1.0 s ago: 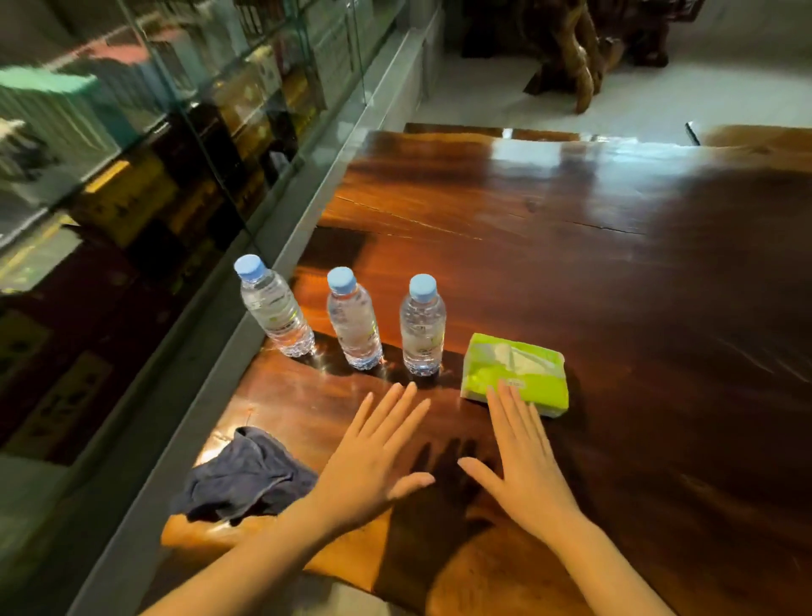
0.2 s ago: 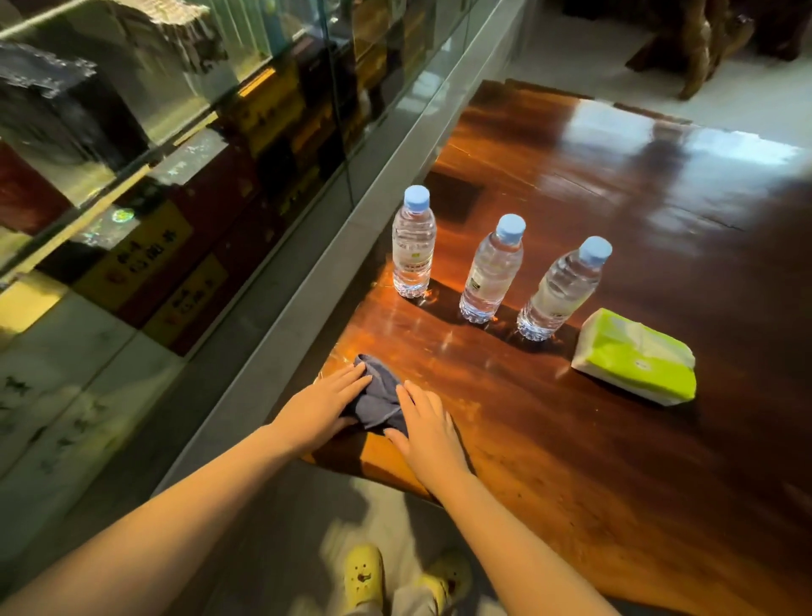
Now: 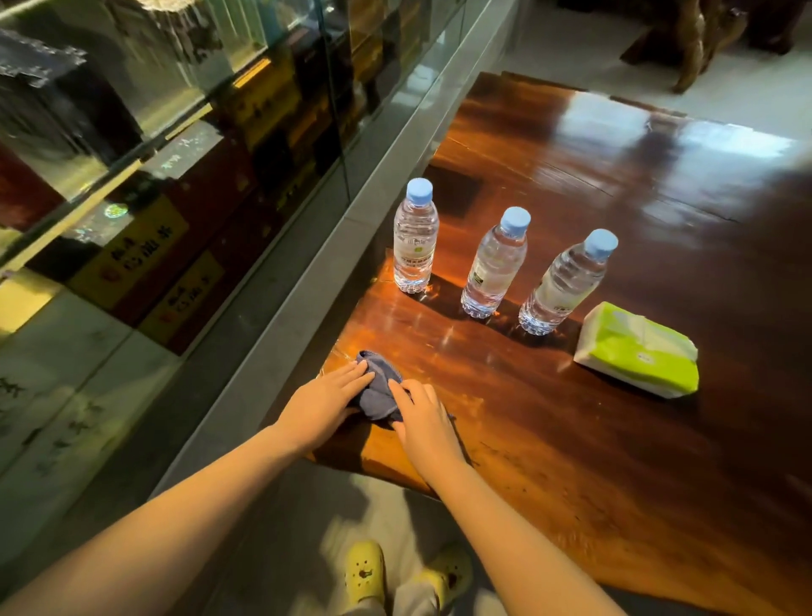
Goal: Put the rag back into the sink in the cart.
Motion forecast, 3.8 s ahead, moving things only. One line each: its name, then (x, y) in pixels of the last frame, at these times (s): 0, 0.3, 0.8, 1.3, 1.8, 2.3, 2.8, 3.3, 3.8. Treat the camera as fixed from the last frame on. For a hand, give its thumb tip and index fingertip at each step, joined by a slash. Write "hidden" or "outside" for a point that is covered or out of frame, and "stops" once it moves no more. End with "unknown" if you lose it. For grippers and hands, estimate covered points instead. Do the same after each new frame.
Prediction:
dark gray rag: (378, 391) (388, 376) (374, 321) (211, 379) outside hidden hidden hidden hidden
left hand: (362, 398)/(375, 361) (360, 394)/(373, 371) (354, 332)/(367, 290) (188, 391)/(186, 356) outside unknown
right hand: (391, 417)/(391, 377) (417, 391)/(403, 367) (408, 330)/(394, 302) (243, 370)/(220, 352) outside unknown

